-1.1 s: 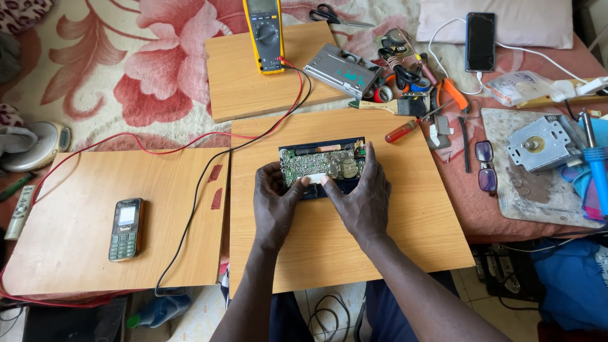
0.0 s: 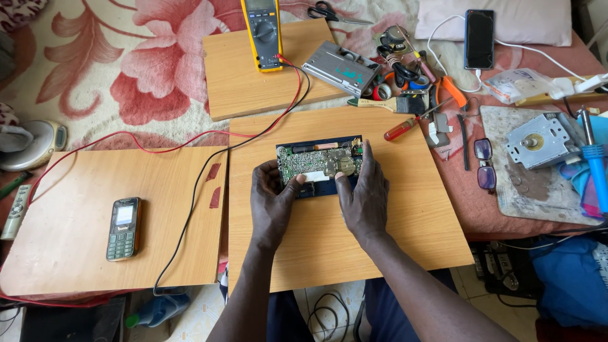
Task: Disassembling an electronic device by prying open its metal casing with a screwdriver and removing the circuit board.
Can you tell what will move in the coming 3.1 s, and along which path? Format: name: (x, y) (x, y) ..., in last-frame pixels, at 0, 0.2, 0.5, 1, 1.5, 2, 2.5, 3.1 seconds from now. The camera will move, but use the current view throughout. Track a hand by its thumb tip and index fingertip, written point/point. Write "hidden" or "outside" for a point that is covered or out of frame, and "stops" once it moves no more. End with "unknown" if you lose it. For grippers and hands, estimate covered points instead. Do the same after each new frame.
left hand: (305, 173)/(280, 163) (305, 172)/(280, 162) (306, 172)/(281, 161) (305, 172)/(281, 162) (295, 166)/(279, 162) (300, 176)/(279, 162) (293, 167)/(276, 164) (295, 179)/(276, 160)
right hand: (340, 174)/(367, 140) (338, 172)/(366, 140) (333, 169)/(366, 140) (317, 179)/(366, 139) (315, 183)/(365, 140) (337, 167)/(364, 139) (322, 178)/(364, 141) (327, 173)/(361, 142)

